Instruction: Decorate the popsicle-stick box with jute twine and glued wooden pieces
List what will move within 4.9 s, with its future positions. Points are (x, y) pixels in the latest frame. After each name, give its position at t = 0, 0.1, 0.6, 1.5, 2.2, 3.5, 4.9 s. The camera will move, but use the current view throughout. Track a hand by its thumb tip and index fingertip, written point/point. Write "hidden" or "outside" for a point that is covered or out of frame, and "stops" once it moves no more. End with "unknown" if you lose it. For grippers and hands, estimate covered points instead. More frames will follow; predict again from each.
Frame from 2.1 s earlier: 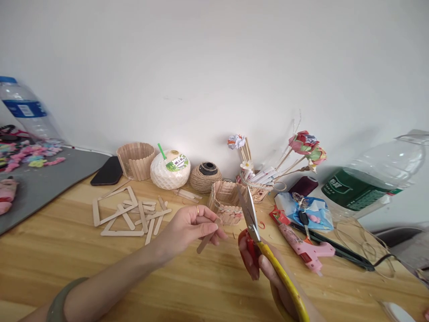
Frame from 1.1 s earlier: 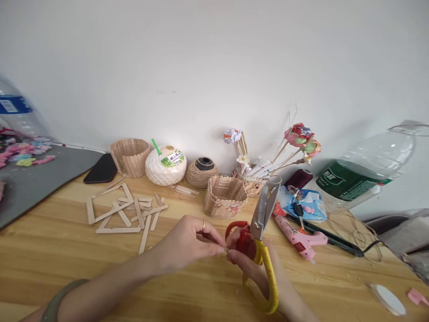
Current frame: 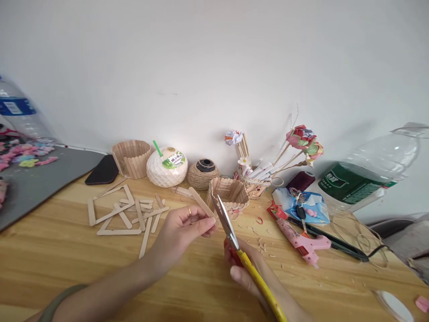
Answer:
scissors with red and yellow handles: (236, 248) (233, 249) (234, 250) (234, 249) (247, 245) (244, 243) (250, 236)
wooden popsicle stick: (202, 203) (201, 202) (200, 201) (198, 201) (221, 231) (210, 271) (225, 252)
left hand: (216, 220)/(214, 227) (214, 217)/(214, 224) (213, 216)/(211, 223) (212, 217)/(211, 225) (226, 250)/(223, 262) (227, 258)/(219, 261) (225, 254)/(219, 256)
right hand: (229, 269)/(231, 267) (232, 275)/(232, 271) (234, 277)/(237, 275) (228, 275)/(239, 272) (222, 262)/(235, 259) (222, 255)/(236, 253) (229, 246)/(239, 244)

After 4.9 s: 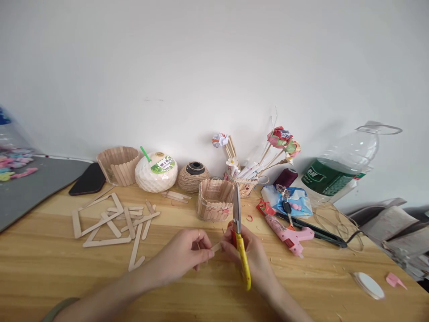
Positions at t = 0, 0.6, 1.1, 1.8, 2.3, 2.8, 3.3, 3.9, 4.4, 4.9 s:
scissors with red and yellow handles: (238, 233) (239, 233) (239, 232) (244, 232) (244, 232) (241, 233) (259, 216) (298, 211) (297, 216) (295, 217)
wooden popsicle stick: (213, 250) (215, 248) (216, 252) (217, 244) (215, 244) (215, 247) (208, 240) (196, 244) stops
left hand: (215, 252)/(210, 255) (215, 254)/(209, 256) (216, 253)/(210, 255) (214, 247)/(208, 249) (214, 248)/(209, 250) (214, 249)/(208, 250) (207, 240)/(204, 247) (202, 196)/(203, 198) (231, 172)/(229, 166) unknown
right hand: (218, 244)/(228, 242) (220, 243)/(228, 240) (217, 243)/(230, 240) (223, 242)/(227, 240) (220, 242)/(228, 236) (218, 241)/(230, 240) (239, 221)/(249, 224) (273, 209)/(284, 215) (290, 202)/(281, 216) (287, 204)/(280, 214)

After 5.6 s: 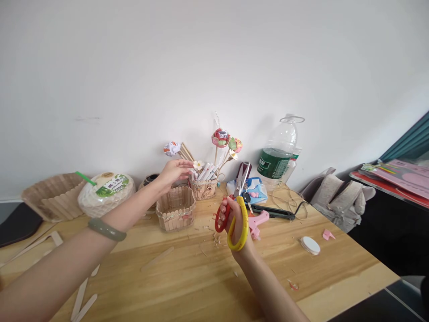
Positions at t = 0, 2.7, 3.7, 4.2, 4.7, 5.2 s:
scissors with red and yellow handles: (237, 205) (246, 202) (219, 219) (217, 220) (216, 222) (213, 222)
popsicle-stick box with pink decoration: (176, 208) (175, 220) (174, 216) (174, 216) (180, 218) (181, 207)
left hand: (193, 170)/(195, 165) (187, 207)/(187, 206) (173, 192)/(180, 194) (167, 196)/(172, 191) (168, 206)/(179, 193) (168, 212)/(183, 204)
right hand: (226, 197)/(225, 205) (229, 196)/(232, 206) (216, 223)/(223, 223) (218, 224)/(222, 222) (217, 226)/(221, 222) (212, 228)/(217, 221)

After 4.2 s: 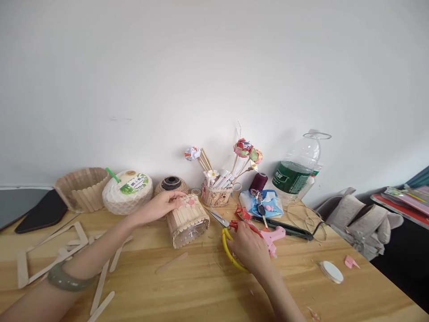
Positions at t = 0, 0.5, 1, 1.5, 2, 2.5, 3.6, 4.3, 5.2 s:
scissors with red and yellow handles: (231, 232) (229, 233) (227, 232) (225, 240) stops
popsicle-stick box with pink decoration: (188, 221) (195, 224) (196, 213) (193, 220) stops
left hand: (186, 201)/(188, 196) (188, 212)/(197, 200) (186, 217)/(200, 211) (166, 184)/(172, 184) (180, 184)/(174, 178) (182, 186)/(178, 178) (184, 181)/(178, 185) (184, 191)/(182, 187) (166, 186)/(169, 188)
right hand: (233, 236)/(236, 234) (231, 238)/(235, 234) (226, 239)/(230, 232) (222, 241)/(231, 235) (222, 240)/(232, 235) (222, 240)/(233, 236) (219, 245)/(231, 239) (262, 224)/(264, 230) (297, 193)/(300, 201)

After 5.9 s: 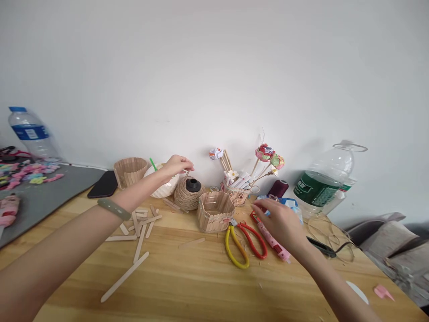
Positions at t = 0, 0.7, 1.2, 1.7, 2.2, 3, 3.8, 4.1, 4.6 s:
spool of jute twine: (190, 194) (190, 194) (187, 194) (204, 176) (207, 169) (191, 184) (194, 189) stops
strand of jute twine: hidden hidden hidden hidden hidden (186, 191) (210, 235) (209, 310) (220, 300)
left hand: (195, 165)/(194, 169) (202, 180)/(206, 181) (183, 173)/(188, 174) (171, 175)/(178, 158) (150, 187)/(152, 194) (159, 167)/(167, 160) (177, 219)/(175, 219) (204, 221)/(202, 222) (217, 218)/(217, 212)
right hand: (255, 205)/(253, 209) (195, 203)/(208, 177) (178, 199)/(186, 179) (207, 168)/(203, 161) (206, 159)/(207, 157) (187, 166)/(187, 175) (254, 248)/(249, 247) (253, 276)/(247, 271) (242, 242)/(244, 233)

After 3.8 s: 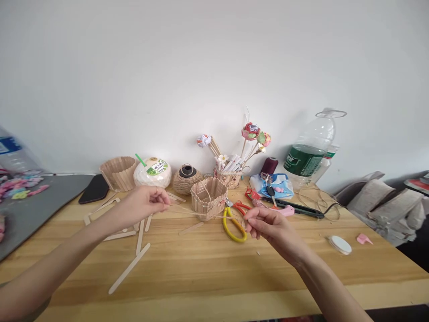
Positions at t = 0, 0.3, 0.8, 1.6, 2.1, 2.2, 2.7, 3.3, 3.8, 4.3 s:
popsicle-stick box with pink decoration: (208, 199) (208, 199) (215, 200) (202, 213) (203, 214) (202, 216) (205, 213) (202, 209) stops
strand of jute twine: (204, 216) (209, 279) (219, 269) (221, 242) (219, 249) (218, 254) (208, 245) (206, 240) stops
left hand: (171, 207)/(169, 208) (197, 204)/(197, 206) (210, 200)/(211, 195) (195, 193)/(198, 193) unknown
right hand: (246, 220)/(243, 221) (248, 244)/(242, 241) (235, 216)/(237, 209) (207, 198)/(208, 200) (207, 202)/(208, 204) (207, 205)/(207, 206) (225, 194)/(227, 193) (213, 206)/(212, 208) (216, 205)/(212, 209) (212, 207)/(210, 210)

